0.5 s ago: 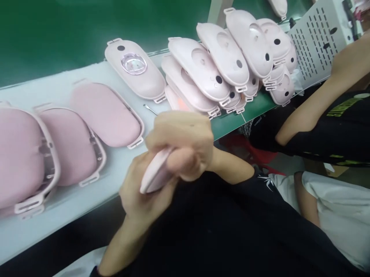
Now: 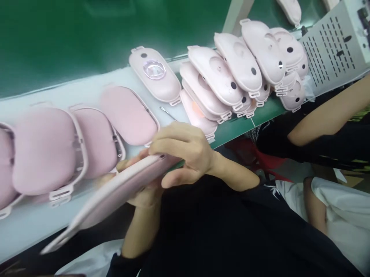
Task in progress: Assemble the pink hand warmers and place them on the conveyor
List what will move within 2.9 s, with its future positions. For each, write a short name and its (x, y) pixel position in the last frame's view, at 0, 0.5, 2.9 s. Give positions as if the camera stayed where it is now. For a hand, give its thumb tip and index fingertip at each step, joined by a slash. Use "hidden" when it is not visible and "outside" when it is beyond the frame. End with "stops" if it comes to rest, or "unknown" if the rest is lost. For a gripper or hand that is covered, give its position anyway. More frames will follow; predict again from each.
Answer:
pink hand warmer: (167, 162) (159, 161) (158, 170)

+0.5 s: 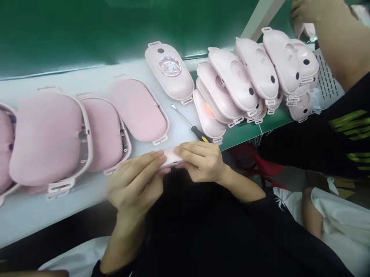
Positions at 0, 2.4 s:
pink hand warmer: (169, 159) (169, 169)
left hand: (164, 164)/(166, 158) (165, 193)/(137, 148)
right hand: (173, 162)/(168, 154) (191, 149)/(170, 135)

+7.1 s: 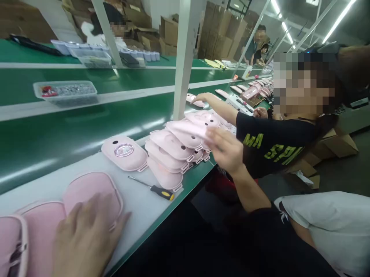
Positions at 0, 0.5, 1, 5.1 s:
pink hand warmer: (195, 131) (202, 117) stops
pink hand warmer: hidden hidden (81, 260) (114, 238)
right hand: (197, 149)/(192, 141) (179, 148)/(172, 136) outside/(97, 250) (102, 247)/(136, 224)

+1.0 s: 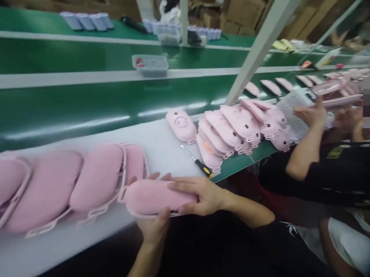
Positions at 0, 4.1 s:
pink hand warmer: (161, 198) (175, 192)
left hand: (166, 211)/(133, 182) (161, 204)/(163, 192)
right hand: (167, 229)/(158, 194) (164, 194)/(183, 188)

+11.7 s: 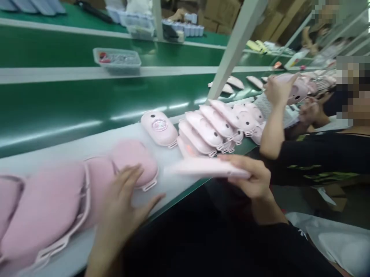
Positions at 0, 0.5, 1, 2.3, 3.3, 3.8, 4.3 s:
pink hand warmer: (208, 168) (241, 110) (224, 116) stops
pink hand warmer: (135, 162) (127, 196) (130, 216) (154, 213) (155, 212) (161, 214) (157, 213)
left hand: (157, 214)/(142, 177) (123, 214)/(116, 192) (112, 242)/(91, 209) (153, 230)/(138, 193) (171, 227)/(137, 194) unknown
right hand: (222, 184)/(222, 165) (245, 111)/(240, 103) (164, 248)/(146, 209) (152, 209)/(143, 212) (152, 218)/(136, 211) (156, 223)/(135, 220) (162, 217)/(146, 211)

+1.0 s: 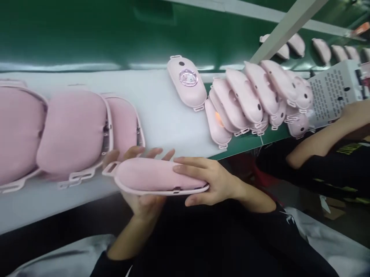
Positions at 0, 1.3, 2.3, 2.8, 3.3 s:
pink hand warmer: (159, 177) (178, 177) (182, 178) (191, 183) (187, 181)
left hand: (137, 196)/(115, 154) (174, 191)/(160, 151) (190, 193)/(160, 151) unknown
right hand: (183, 211)/(168, 170) (172, 170)/(163, 170) (174, 180)/(158, 168) (180, 187)/(158, 177) (185, 182)/(170, 172)

